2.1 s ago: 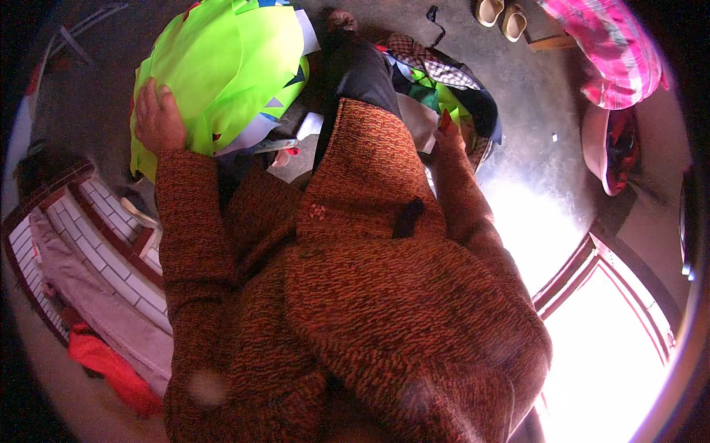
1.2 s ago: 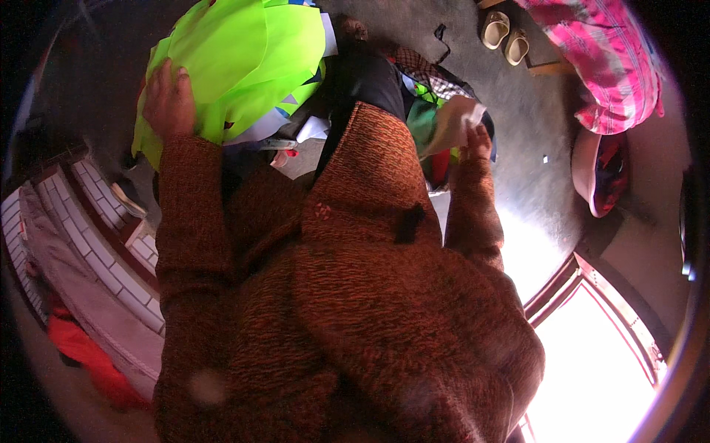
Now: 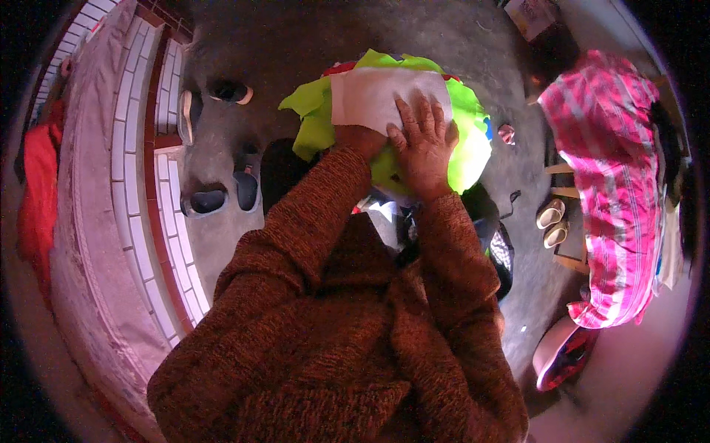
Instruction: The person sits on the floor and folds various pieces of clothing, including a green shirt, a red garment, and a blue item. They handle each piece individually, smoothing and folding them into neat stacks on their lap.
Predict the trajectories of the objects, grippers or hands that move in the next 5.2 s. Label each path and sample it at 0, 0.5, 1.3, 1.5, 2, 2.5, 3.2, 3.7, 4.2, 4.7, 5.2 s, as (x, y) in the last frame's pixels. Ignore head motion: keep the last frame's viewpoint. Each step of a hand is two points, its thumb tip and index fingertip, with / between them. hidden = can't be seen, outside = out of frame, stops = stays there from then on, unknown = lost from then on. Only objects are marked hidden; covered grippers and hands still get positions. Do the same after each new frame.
short dark green fabric piece: (485, 258) (485, 258) (485, 258) (485, 258) (476, 257) (504, 280) (586, 203) (443, 122) (449, 120) stops
left hand: (384, 111)/(377, 85) (317, 96)/(290, 77) (400, 105)/(410, 86) (397, 103)/(406, 83) (403, 107)/(411, 87) (405, 105)/(412, 85) (414, 113)/(417, 95) (375, 94)/(380, 75) (385, 107)/(392, 90) (378, 101)/(396, 93) (372, 100)/(392, 95)
right hand: (390, 130)/(400, 101) (378, 138)/(382, 107) (485, 266)/(490, 262) (461, 263)/(470, 258) (460, 251)/(466, 250) (512, 285)/(517, 281) (612, 217)/(612, 208) (372, 158)/(384, 130) (505, 211)/(501, 205) (461, 276)/(464, 273) (438, 265)/(451, 259)

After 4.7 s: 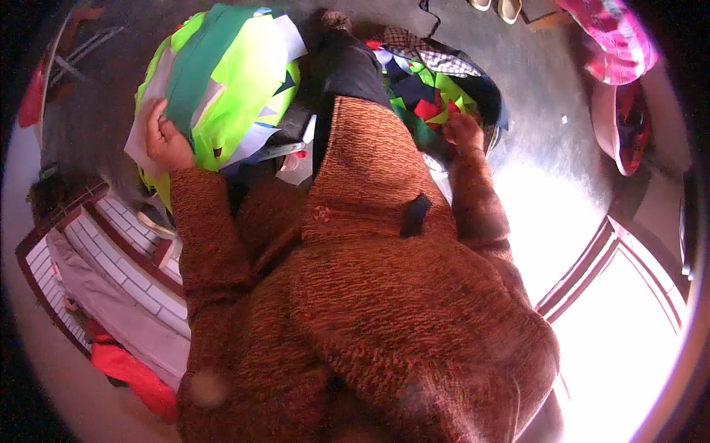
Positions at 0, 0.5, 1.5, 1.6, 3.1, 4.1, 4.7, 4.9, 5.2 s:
long dark green fabric strip: (422, 133) (422, 133) (467, 108) (468, 107) (223, 110) (216, 131) (202, 143) (202, 146) (193, 145)
left hand: (165, 120)/(165, 100) (161, 125)/(165, 103) (164, 114)/(154, 104) (167, 114)/(155, 103) (152, 132)/(129, 118) (129, 166)/(119, 155) (117, 183)/(97, 184) (117, 184)/(101, 180) (107, 194)/(93, 191)
right hand: (444, 120)/(446, 116) (415, 130)/(423, 113) (505, 100)/(485, 80) (506, 101)/(483, 78) (400, 114)/(395, 103) (419, 99)/(420, 98) (420, 99)/(420, 96) (431, 91)/(430, 86) (428, 43)/(427, 36)

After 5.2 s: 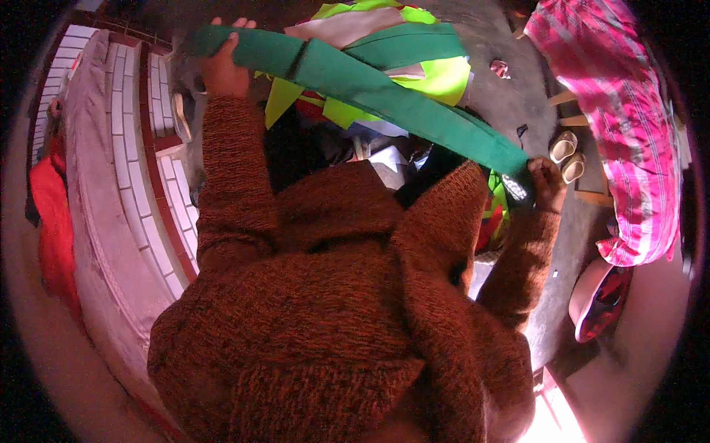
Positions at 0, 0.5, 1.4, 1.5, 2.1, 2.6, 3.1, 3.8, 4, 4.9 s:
long dark green fabric strip: (357, 84) (348, 60) (370, 65) (372, 65) (345, 62) (376, 63) (390, 73) (394, 74) (396, 73) (389, 71)
left hand: (234, 36)/(218, 21) (211, 54)/(208, 41) (213, 75)/(208, 65) (212, 78)/(206, 67) (182, 73)/(183, 71) (208, 55)/(206, 53) (414, 93)/(418, 72) (418, 90)/(411, 78) (427, 100)/(426, 82) (427, 78)/(422, 68)
right hand: (532, 165)/(534, 161) (506, 108)/(509, 95) (521, 148)/(526, 137) (522, 149)/(527, 139) (520, 145)/(522, 144) (527, 147)/(521, 149) (529, 150)/(524, 149) (526, 151)/(520, 151) stops

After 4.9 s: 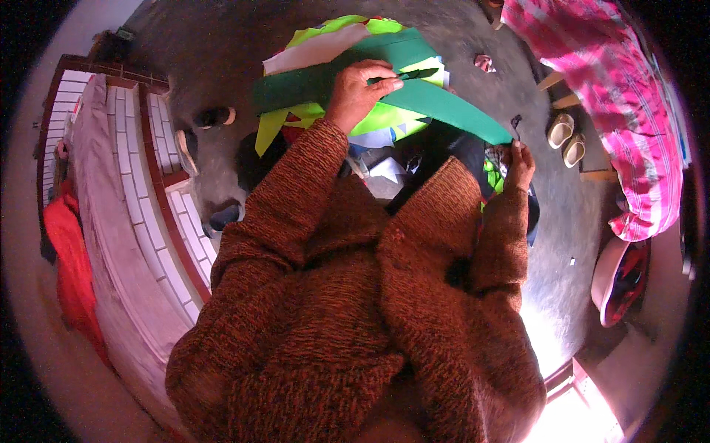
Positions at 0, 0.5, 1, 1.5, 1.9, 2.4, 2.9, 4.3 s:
long dark green fabric strip: (366, 85) (356, 84) (306, 85) (272, 94) (283, 90) (330, 84) (320, 85) (342, 78)
left hand: (399, 86)/(394, 77) (299, 33)/(304, 30) (146, 87)/(144, 76) (90, 116)/(92, 96) (129, 112)/(117, 106) (220, 58)/(228, 53) (202, 93)/(201, 87) (317, 97)/(311, 88)
right hand: (516, 141)/(510, 143) (519, 141)/(512, 143) (512, 143)/(516, 144) (520, 139)/(518, 137) (516, 140)/(514, 143) (538, 120)/(532, 126) (532, 54)/(524, 56) (525, 78)/(523, 74)

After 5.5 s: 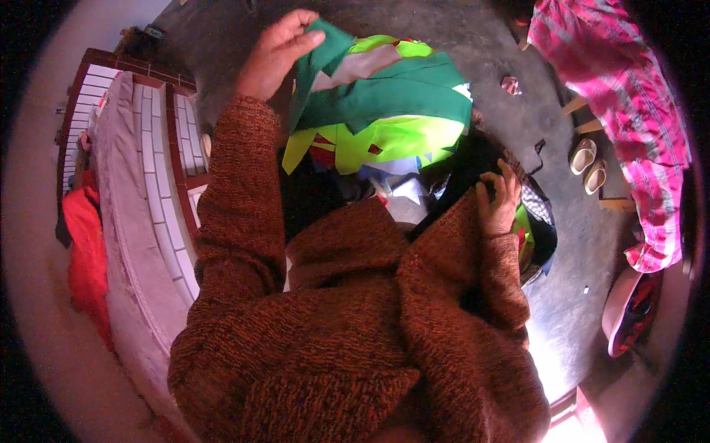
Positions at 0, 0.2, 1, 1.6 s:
long dark green fabric strip: (361, 103) (369, 99) (421, 86) (429, 88)
left hand: (321, 38)/(325, 20) outside (424, 87)/(418, 58) (418, 90)/(417, 59)
right hand: (482, 185)/(487, 177) (481, 185)/(486, 176) (474, 186)/(479, 176) (493, 204)/(494, 202)

